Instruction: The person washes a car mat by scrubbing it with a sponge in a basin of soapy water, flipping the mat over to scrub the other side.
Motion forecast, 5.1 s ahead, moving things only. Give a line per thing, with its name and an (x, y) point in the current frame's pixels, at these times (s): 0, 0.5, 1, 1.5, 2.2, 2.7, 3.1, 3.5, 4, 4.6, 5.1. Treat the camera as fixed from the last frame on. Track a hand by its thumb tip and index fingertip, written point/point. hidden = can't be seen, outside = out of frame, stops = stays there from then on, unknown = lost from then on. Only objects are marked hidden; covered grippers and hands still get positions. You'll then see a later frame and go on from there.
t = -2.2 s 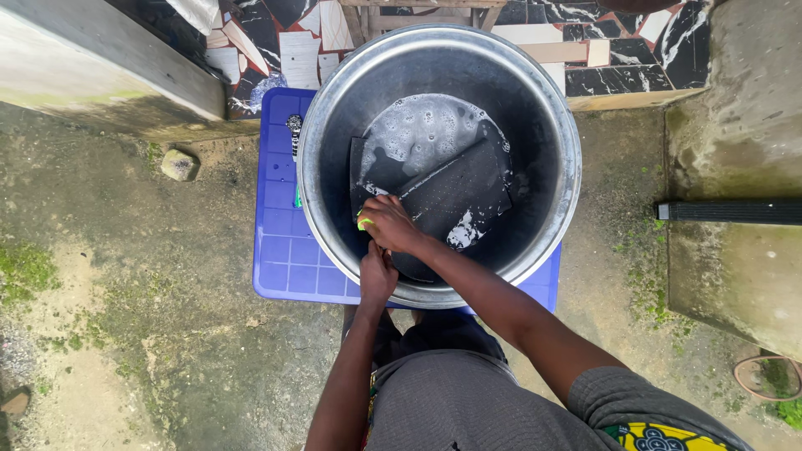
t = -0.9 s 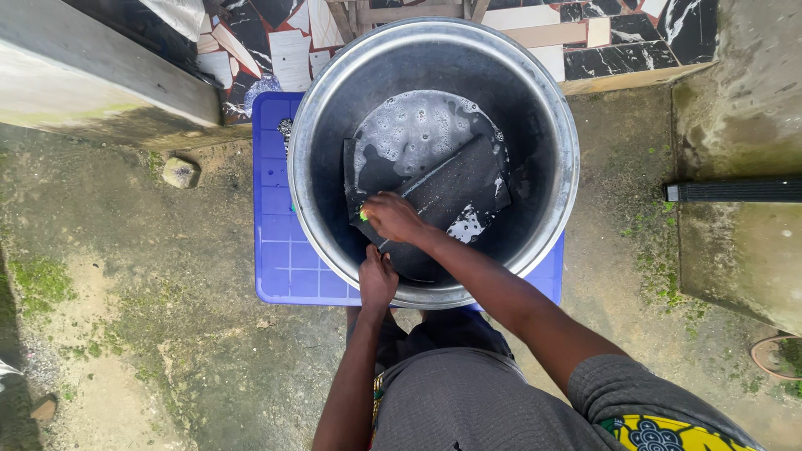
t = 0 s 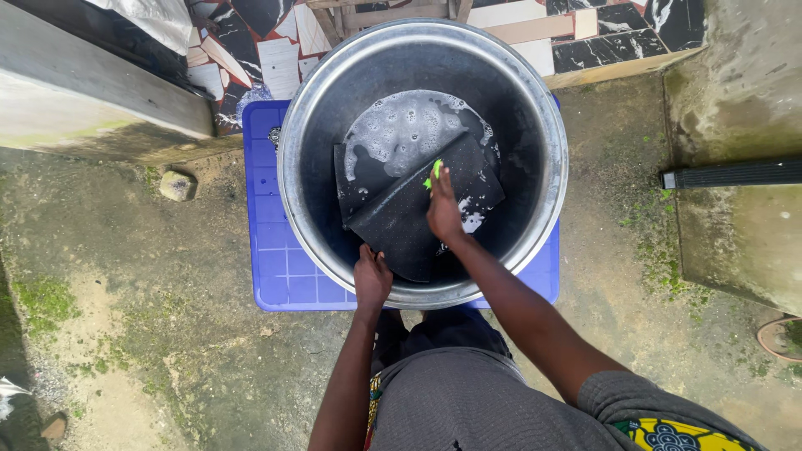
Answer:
bright green sponge: (435, 173) (464, 179) (487, 175) (486, 166) (387, 190) (451, 158) (484, 182) (451, 238) (383, 220) (454, 183) (468, 211)
left hand: (380, 253)/(376, 251) (389, 257)/(360, 231) (392, 253)/(364, 214) (391, 247)/(363, 206) (393, 251)/(363, 210) (390, 250)/(364, 210) (388, 250)/(364, 211) (385, 250)/(364, 209) (383, 246)/(360, 207) (386, 247)/(351, 216) (385, 236)/(376, 229)
right hand: (435, 194)/(434, 169) (461, 209)/(468, 172) (471, 201)/(489, 172) (478, 195)/(491, 160) (413, 212)/(384, 188) (457, 191)/(454, 151) (482, 203)/(486, 178) (430, 257)/(432, 258) (384, 216)/(390, 220) (470, 165)/(472, 166) (465, 232)/(477, 213)

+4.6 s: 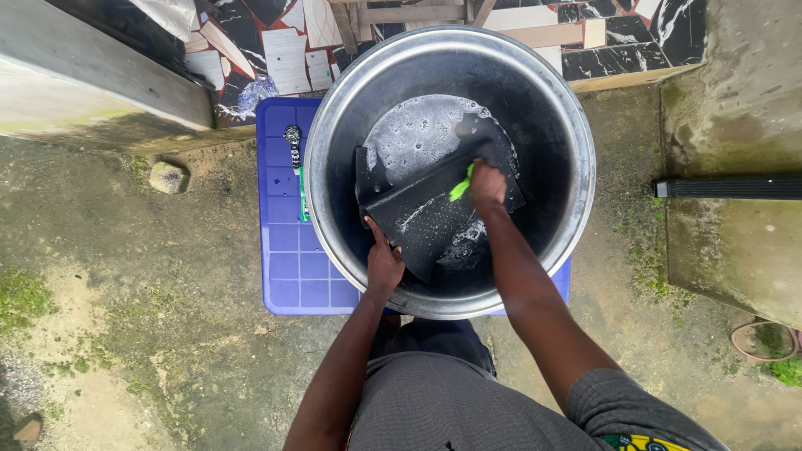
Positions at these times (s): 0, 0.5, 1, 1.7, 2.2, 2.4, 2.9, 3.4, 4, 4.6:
black rubber car mat: (432, 198) (435, 199) (434, 196) (425, 204) (429, 213) (432, 210) (431, 222) (430, 219) (429, 220) (431, 214)
bright green sponge: (462, 185) (475, 214) (426, 254) (401, 200) (426, 189) (384, 229) (453, 187) (421, 216) (432, 206) hidden
left hand: (397, 249)/(364, 217) (397, 238)/(388, 231) (383, 224)/(391, 242) (393, 233)/(387, 245) (414, 245)/(400, 259) (414, 256)/(414, 255) (425, 276)/(428, 265) (397, 251)/(407, 249) (401, 250)/(405, 247) (406, 254)/(403, 257)
right hand: (479, 168)/(480, 170) (471, 234)/(483, 215) (419, 242)/(419, 248) (395, 191)/(406, 191) (420, 186)/(429, 187) (380, 233)/(390, 233) (447, 182)/(458, 185) (413, 218)/(426, 217) (427, 202)/(431, 200) (408, 218)/(420, 216)

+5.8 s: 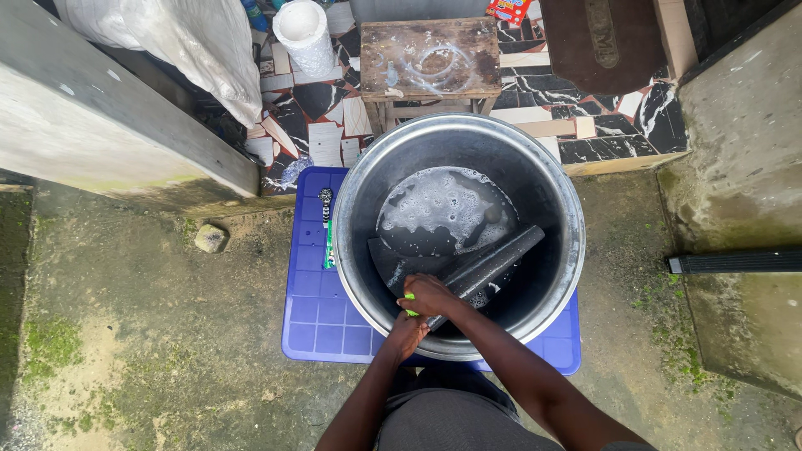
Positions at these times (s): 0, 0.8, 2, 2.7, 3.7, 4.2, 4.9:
bright green sponge: (410, 302) (463, 262) hidden (466, 266) hidden hidden hidden
left hand: (431, 310)/(431, 308) (422, 301)/(424, 307) (401, 297)/(426, 297) (427, 306)/(430, 306) stops
right hand: (401, 304)/(411, 299) (458, 266)/(464, 255) (411, 314)/(393, 294) (463, 262)/(466, 254) (493, 254)/(487, 228) (432, 298)/(414, 280) (481, 259)/(470, 240)

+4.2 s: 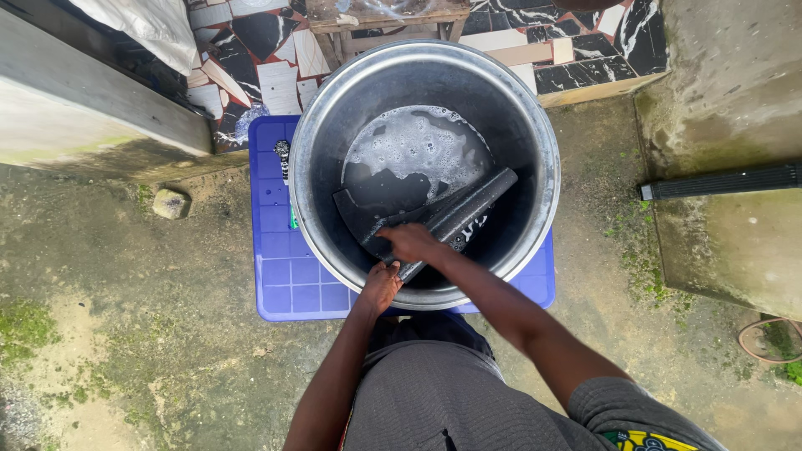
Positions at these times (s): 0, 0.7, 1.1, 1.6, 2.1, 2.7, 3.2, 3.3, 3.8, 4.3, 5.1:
black rubber car mat: (422, 223) (422, 226) (421, 221) (422, 222) (422, 218) (419, 222) (423, 221) (422, 221) (422, 221) (421, 216) (418, 203)
bright green sponge: hidden hidden hidden (409, 238) hidden hidden (439, 178) (442, 175) (452, 163) (399, 201) (384, 186)
left hand: (399, 262)/(398, 262) (398, 258)/(396, 250) (399, 262)/(398, 253) (402, 262)/(397, 250) (403, 266)/(398, 254) (402, 264)/(396, 247) (405, 265)/(399, 248) (404, 265)/(399, 248) (404, 264)/(399, 249) (401, 262)/(395, 245) (396, 214)/(387, 200)
right hand: (398, 250)/(380, 233) (448, 205)/(436, 187) (384, 252)/(359, 236) (416, 230)/(394, 212) (394, 243)/(397, 236) (414, 179)/(418, 205) (425, 180)/(423, 179) (431, 166)/(429, 182) (445, 171)/(453, 146) (405, 212)/(395, 201) (354, 198)/(383, 173)

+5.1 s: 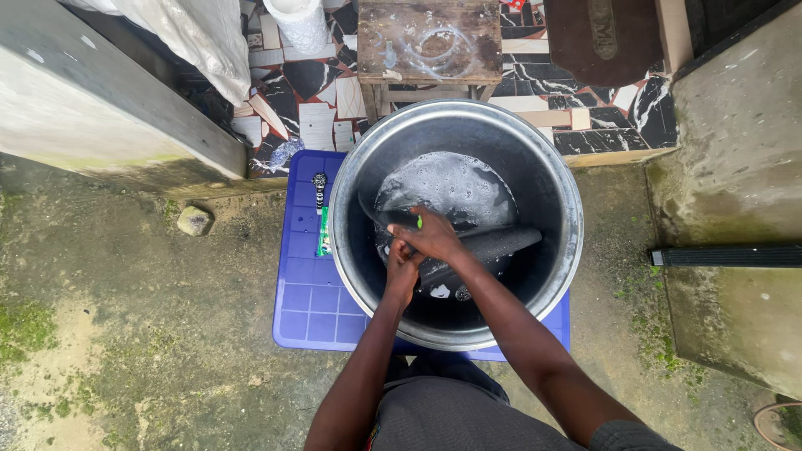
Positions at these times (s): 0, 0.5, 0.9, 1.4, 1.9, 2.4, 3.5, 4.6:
black rubber car mat: (449, 242) (423, 204) (440, 198) (481, 218) (487, 235) (496, 241) (453, 237) (435, 237)
bright green sponge: (419, 223) hidden hidden hidden hidden hidden (509, 254) hidden
left hand: (426, 251)/(419, 237) (447, 238)/(443, 214) (493, 246)/(481, 225) (491, 267)/(464, 236) (428, 294)/(412, 274) (446, 282)/(416, 285) (397, 248)/(383, 233) (392, 288)/(367, 262)
right hand: (391, 232)/(416, 211) (430, 190)/(434, 194) (478, 185)/(481, 203) (524, 194)/(508, 191) (546, 202)/(532, 198) (558, 215)/(545, 214) (500, 258)/(508, 264) (462, 251)/(479, 231)

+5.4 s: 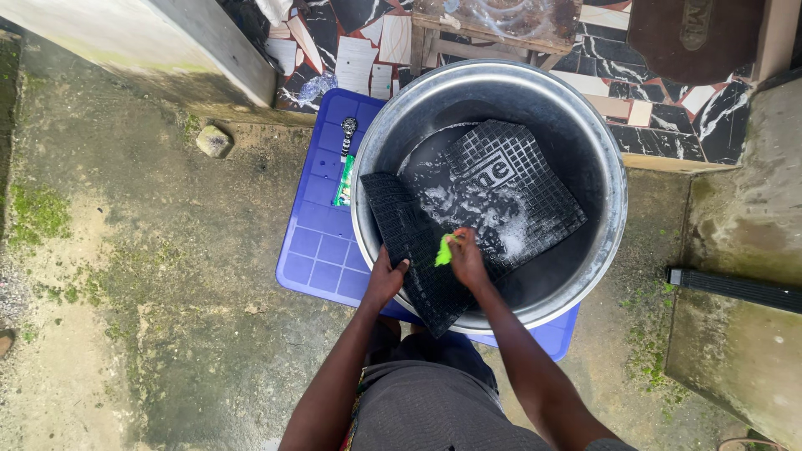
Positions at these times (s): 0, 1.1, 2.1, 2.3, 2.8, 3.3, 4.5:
bright green sponge: (445, 249) (414, 272) (404, 236) (407, 246) (412, 262) (427, 290) (370, 197)
left hand: (407, 261)/(398, 235) (401, 257)/(396, 237) (389, 244)/(397, 241) (398, 247)/(387, 242) (392, 246)/(391, 244) (393, 243)/(392, 232) (390, 235)/(393, 234)
right hand: (449, 239)/(455, 233) (416, 273)/(422, 280) (392, 221)/(403, 237) (403, 224)/(412, 244) (399, 247)/(409, 266) (413, 284)/(425, 293) (366, 175)/(377, 188)

